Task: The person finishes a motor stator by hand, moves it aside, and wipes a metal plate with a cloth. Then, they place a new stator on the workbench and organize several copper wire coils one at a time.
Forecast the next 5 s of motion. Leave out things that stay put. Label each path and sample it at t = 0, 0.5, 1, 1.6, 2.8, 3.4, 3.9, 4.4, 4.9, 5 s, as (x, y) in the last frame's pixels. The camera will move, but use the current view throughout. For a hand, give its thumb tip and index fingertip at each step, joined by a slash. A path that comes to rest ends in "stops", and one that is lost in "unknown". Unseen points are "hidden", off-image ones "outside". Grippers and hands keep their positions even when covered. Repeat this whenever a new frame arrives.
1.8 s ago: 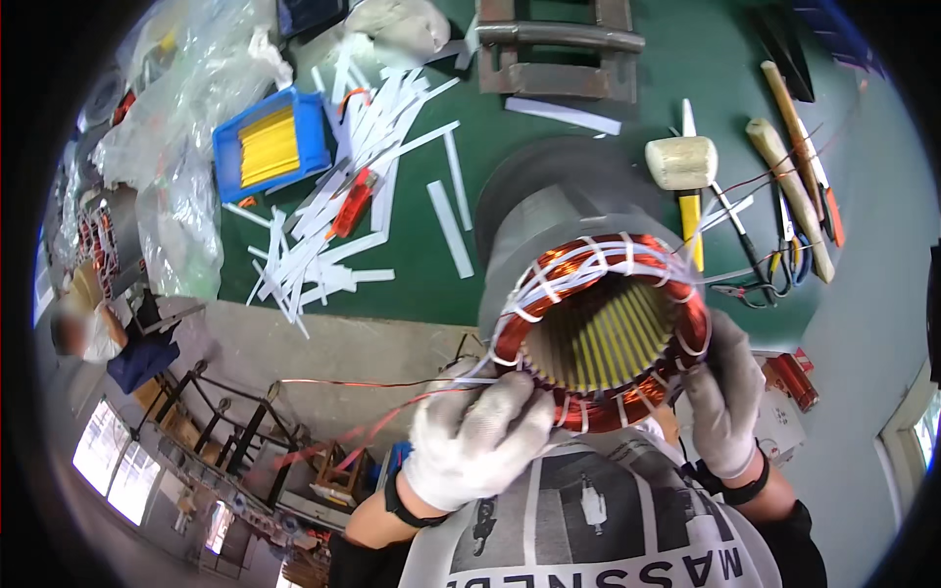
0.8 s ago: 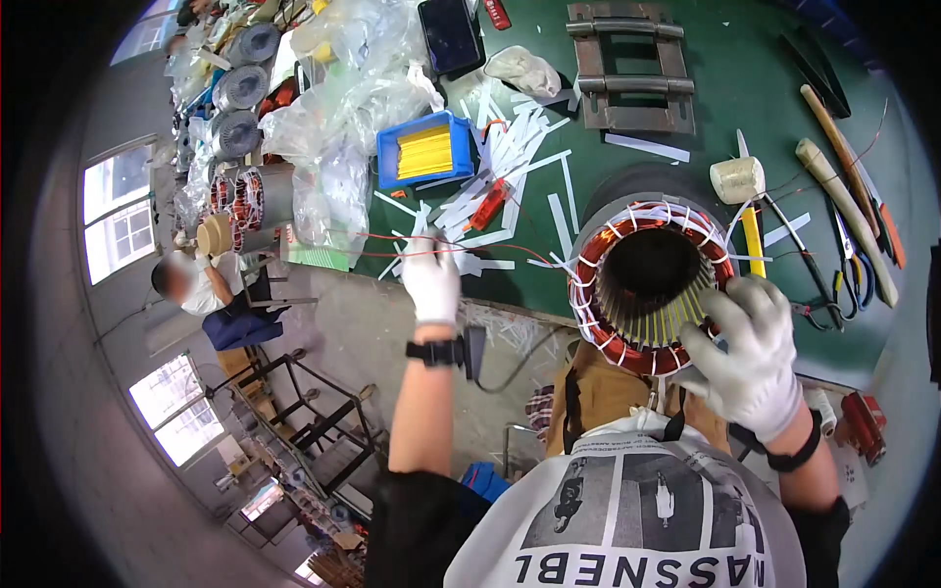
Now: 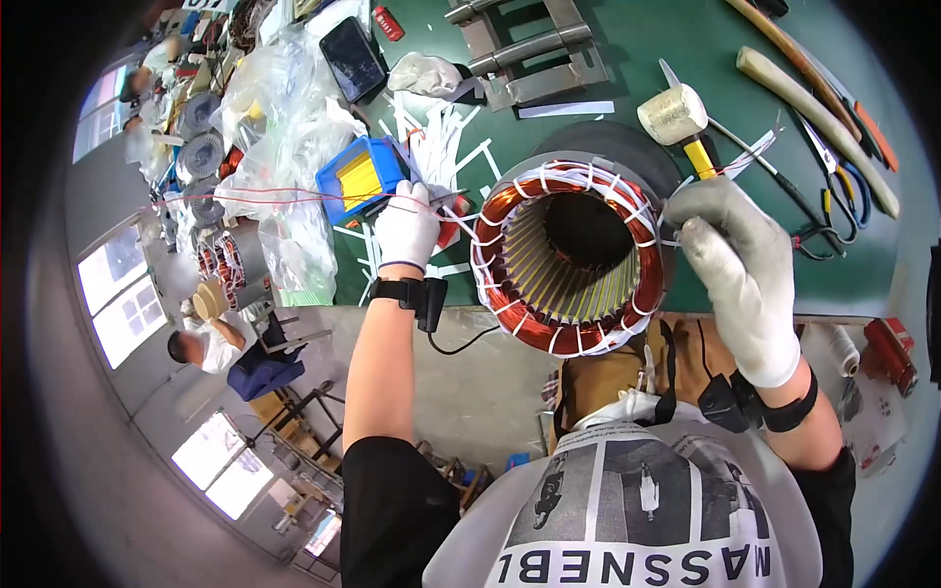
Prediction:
thin metal tool with orange handle: hidden hidden (580, 281) (574, 274) (555, 269) (645, 229) (724, 235) (653, 223) (588, 438) (698, 369)
left hand: (427, 205)/(424, 196) (308, 410)/(306, 392) (530, 319)/(454, 260) (538, 318)/(481, 256) (533, 308)/(476, 245) (510, 316)/(487, 256) (535, 327)/(493, 253) (588, 371)/(488, 249) (596, 355)/(491, 242) (590, 352)/(490, 243)
right hand: (685, 231)/(676, 219) (595, 441)/(561, 396) (649, 298)/(622, 244) (631, 280)/(620, 245) (579, 264)/(562, 273) (598, 228)/(588, 236) (624, 235)/(610, 258) (548, 209)/(574, 249) (574, 434)/(575, 411) (584, 395)/(605, 366)

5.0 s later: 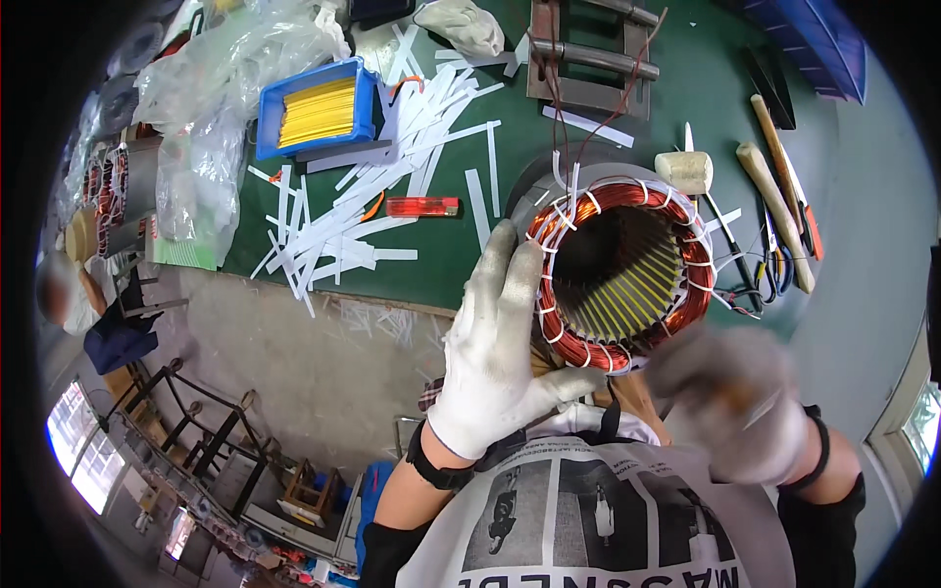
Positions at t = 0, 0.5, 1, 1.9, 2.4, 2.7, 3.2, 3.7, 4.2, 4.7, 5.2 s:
copper-wound motor stator: (617, 268) (613, 270) (613, 270) (596, 261) (615, 273) (616, 261) (612, 268) (612, 268) (614, 269) (596, 249) (612, 273)
thin metal tool with orange handle: (720, 394) (752, 405) (431, 291) (472, 175) (472, 175) (472, 175) (487, 168) (428, 267) (765, 342) hidden hidden
left hand: (589, 375)/(533, 239) (573, 409)/(569, 352) (424, 343)/(419, 335) (466, 188)/(450, 118) (536, 295)/(510, 237) (544, 317)/(517, 260) (463, 198)/(459, 193) (408, 318)/(416, 309) (593, 404)/(582, 346) (573, 376)/(577, 340) (569, 371)/(580, 348)
right hand: (676, 419)/(681, 392) (789, 430)/(746, 421) (663, 330)/(663, 315) (651, 267)/(640, 244) (667, 277)/(650, 251) (694, 268)/(693, 250) (652, 427)/(648, 420) (602, 471)/(595, 420) (774, 315)/(748, 338) (615, 287)/(628, 296) (672, 451)/(679, 430)

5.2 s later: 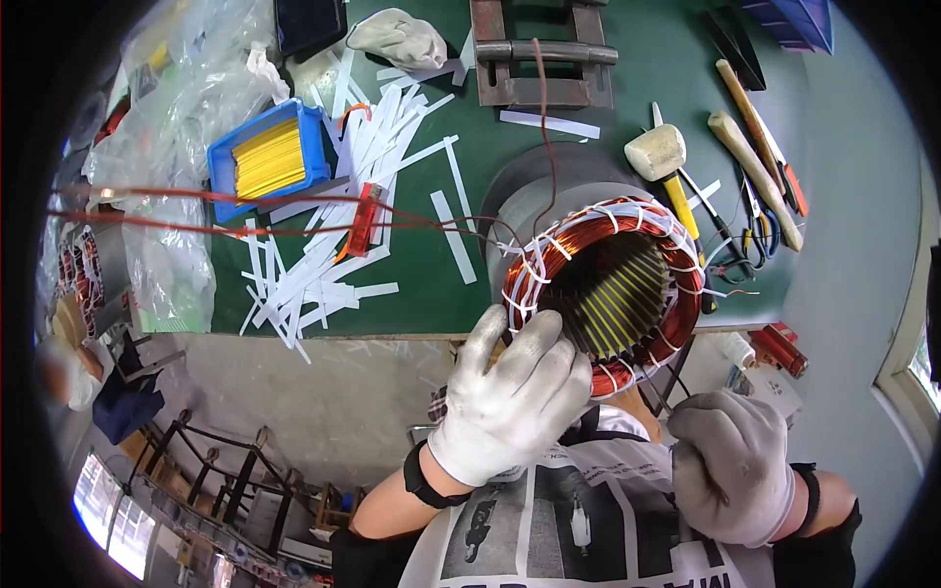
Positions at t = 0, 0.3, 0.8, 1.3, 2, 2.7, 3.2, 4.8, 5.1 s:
copper-wound motor stator: (597, 284) (601, 287) (606, 287) (610, 294) (600, 285) (605, 286) (606, 276) (590, 283) (604, 253)
thin metal tool with orange handle: hidden hidden hidden hidden (572, 395) (541, 426) (540, 442) (389, 224) (389, 224)
left hand: (568, 388)/(575, 366) (588, 402)/(581, 376) (602, 395)/(594, 382) (573, 401)/(524, 348) (517, 338)/(448, 275) (510, 324)/(476, 264) (513, 327)/(471, 261) (461, 260)/(466, 237) (497, 222)/(512, 213)
right hand: (678, 454)/(682, 436) (699, 455)/(697, 435) (697, 449)/(705, 439) (703, 460)/(708, 439) (670, 423)/(657, 405) (605, 455)/(610, 433) (623, 444)/(618, 426) (668, 252)/(637, 236) (675, 216)/(644, 202)

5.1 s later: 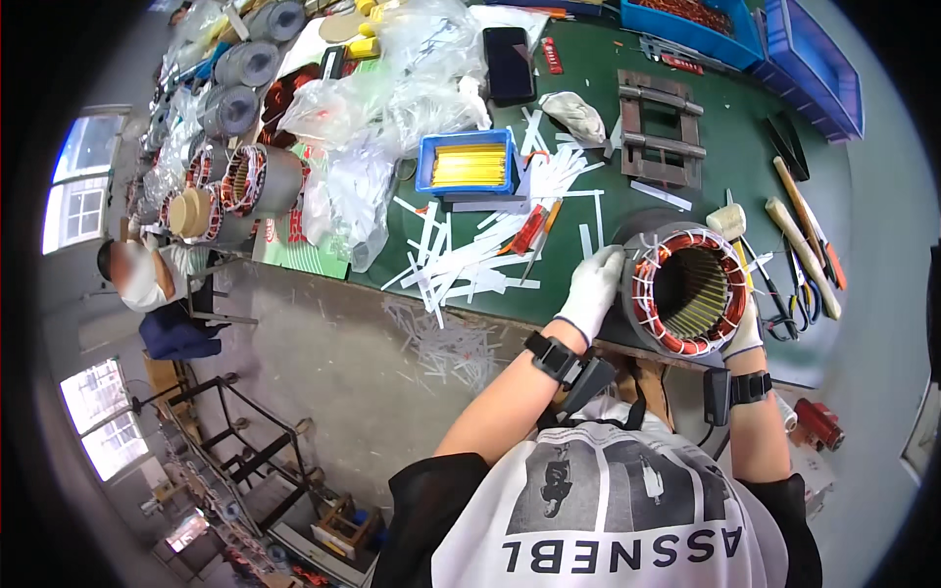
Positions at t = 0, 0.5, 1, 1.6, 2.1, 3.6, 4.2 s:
copper-wound motor stator: (682, 287) (695, 288) (608, 300) (307, 324) (308, 246) (291, 227) (291, 227)
dark round metal plate: (644, 223) (644, 223) (644, 223) (644, 223) (644, 223) (644, 223) (638, 277)
white wiping cloth: hidden hidden hidden hidden hidden (378, 222) (676, 268)
left hand: (615, 254)/(623, 254) (636, 239)/(636, 244) (536, 265)/(551, 261) (288, 340)/(293, 329) (294, 258)/(304, 245) (420, 265)/(417, 237) (617, 242)/(598, 232)
right hand: (735, 276)/(713, 265) (705, 263)/(689, 257) (637, 254)/(614, 254) (333, 264)/(326, 280) (344, 181)/(338, 198) (392, 225)/(392, 208) (669, 295)/(686, 266)

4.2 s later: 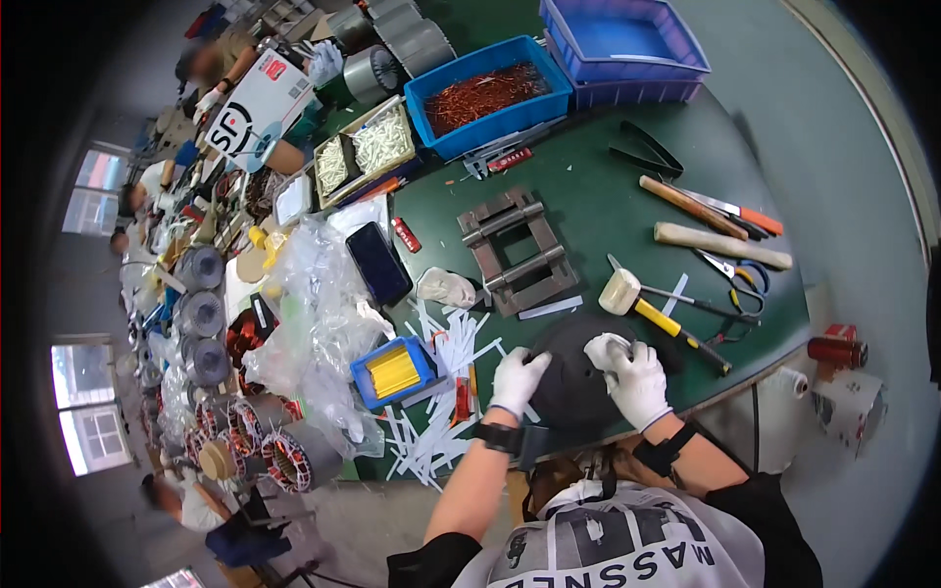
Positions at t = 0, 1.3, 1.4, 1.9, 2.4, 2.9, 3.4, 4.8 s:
red lighter: (462, 398) (462, 398) (462, 398) (438, 410) (504, 410) (486, 432) hidden (481, 377)
dark round metal plate: (578, 375) (481, 153) stops
white wiping cloth: (604, 351) (552, 328) (526, 337) (444, 309) (470, 321) (486, 335) (503, 372) (450, 400)
pile of white paper strips: (441, 397) (441, 397) (441, 397) (441, 397) (441, 397) (441, 397) (492, 403) (463, 471)
left hand: (544, 359)/(528, 356) (450, 334)/(442, 338) (466, 390)/(454, 387) (448, 406)/(437, 399) (507, 412)/(503, 408) (491, 428)/(487, 425) (427, 403)/(426, 402) (428, 434)/(404, 419)
right hand: (611, 376)/(611, 345) (566, 350)/(555, 327) (541, 356)/(530, 335) (462, 323)/(447, 309) (483, 338)/(470, 322) (510, 355)/(491, 339) (519, 399)/(496, 377) (457, 408)/(447, 401)

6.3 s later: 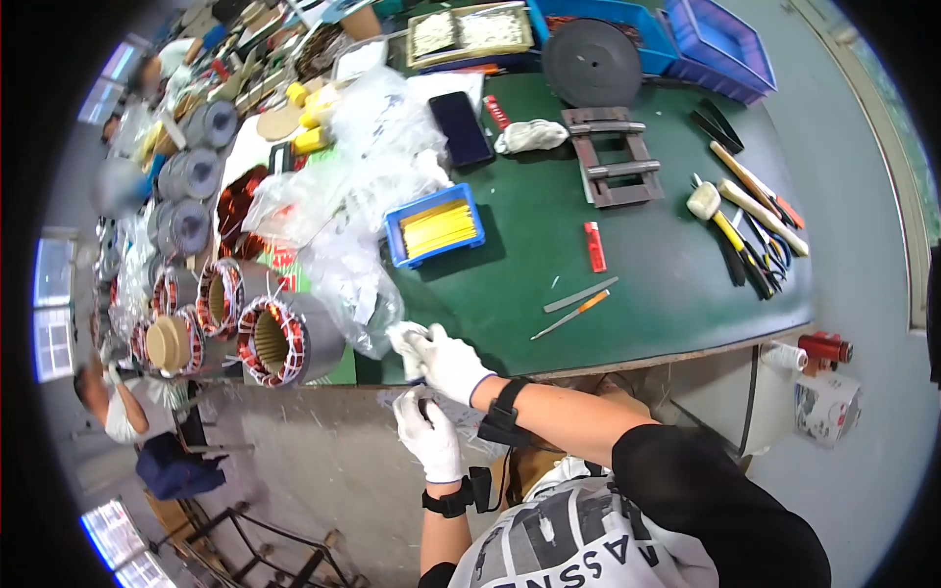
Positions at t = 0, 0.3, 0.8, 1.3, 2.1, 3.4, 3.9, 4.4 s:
metal roller stand: (613, 156) (613, 156) (613, 148) (611, 190) (420, 430) hidden hidden hidden
left hand: (428, 405)/(422, 390) (541, 360)/(541, 338) (562, 282)/(562, 259) (478, 429)/(461, 417) (368, 539)/(360, 533) (113, 309)/(118, 301) (133, 292)/(137, 284) (151, 264)/(159, 259)
right hand: (422, 369)/(412, 338) (542, 314)/(543, 285) (615, 187)/(616, 162) (623, 216)/(612, 191) (329, 448)/(322, 431) (145, 264)/(156, 260) (179, 225)/(192, 200) (60, 303)/(65, 281)

